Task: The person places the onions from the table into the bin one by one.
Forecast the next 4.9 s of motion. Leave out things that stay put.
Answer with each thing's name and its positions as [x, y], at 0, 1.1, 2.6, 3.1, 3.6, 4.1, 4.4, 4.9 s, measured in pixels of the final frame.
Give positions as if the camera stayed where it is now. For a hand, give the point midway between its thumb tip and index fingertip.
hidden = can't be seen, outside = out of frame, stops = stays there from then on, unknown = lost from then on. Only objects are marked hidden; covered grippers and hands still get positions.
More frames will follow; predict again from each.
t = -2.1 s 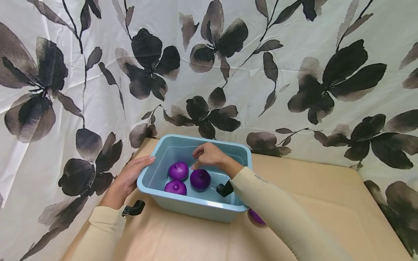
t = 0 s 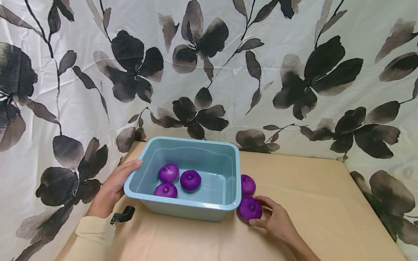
purple onion: [250, 210] [245, 212] [261, 205] [251, 195] [234, 187] [214, 182] [206, 179] [190, 175]
right hand: [257, 210] [247, 212] [265, 205] [255, 196] [239, 188] [220, 182] [211, 180] [195, 174]

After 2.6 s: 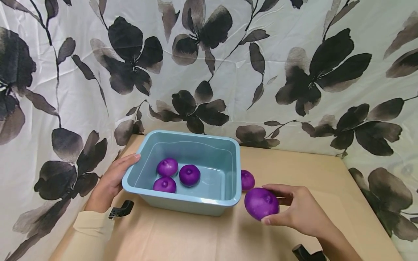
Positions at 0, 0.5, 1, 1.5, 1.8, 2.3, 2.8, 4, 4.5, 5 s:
purple onion: [262, 204] [252, 194] [235, 186] [214, 179] [206, 177] [190, 171] [180, 172] [187, 186] [184, 187] [195, 190]
right hand: [265, 203] [256, 194] [239, 187] [220, 179] [211, 177] [195, 171] [184, 172] [191, 187] [190, 188] [189, 183]

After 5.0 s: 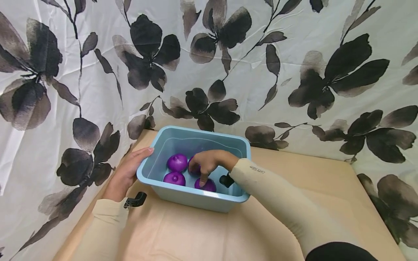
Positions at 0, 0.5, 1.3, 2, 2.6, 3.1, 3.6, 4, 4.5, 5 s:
purple onion: [256, 182] [256, 182] [256, 182] [256, 178] [258, 180] [264, 182] [270, 184] [272, 180] [266, 174] [255, 168]
right hand: [200, 179] [220, 163] [272, 168] [256, 179] [257, 182] [263, 184] [270, 186] [273, 182] [268, 178] [257, 170]

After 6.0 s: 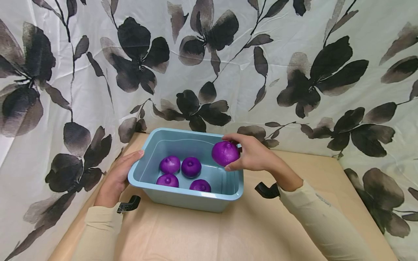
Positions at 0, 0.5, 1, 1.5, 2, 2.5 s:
purple onion: [225, 154] [215, 150] [210, 152] [211, 158] [212, 164] hidden
right hand: [228, 154] [218, 152] [214, 154] [214, 162] [213, 168] unknown

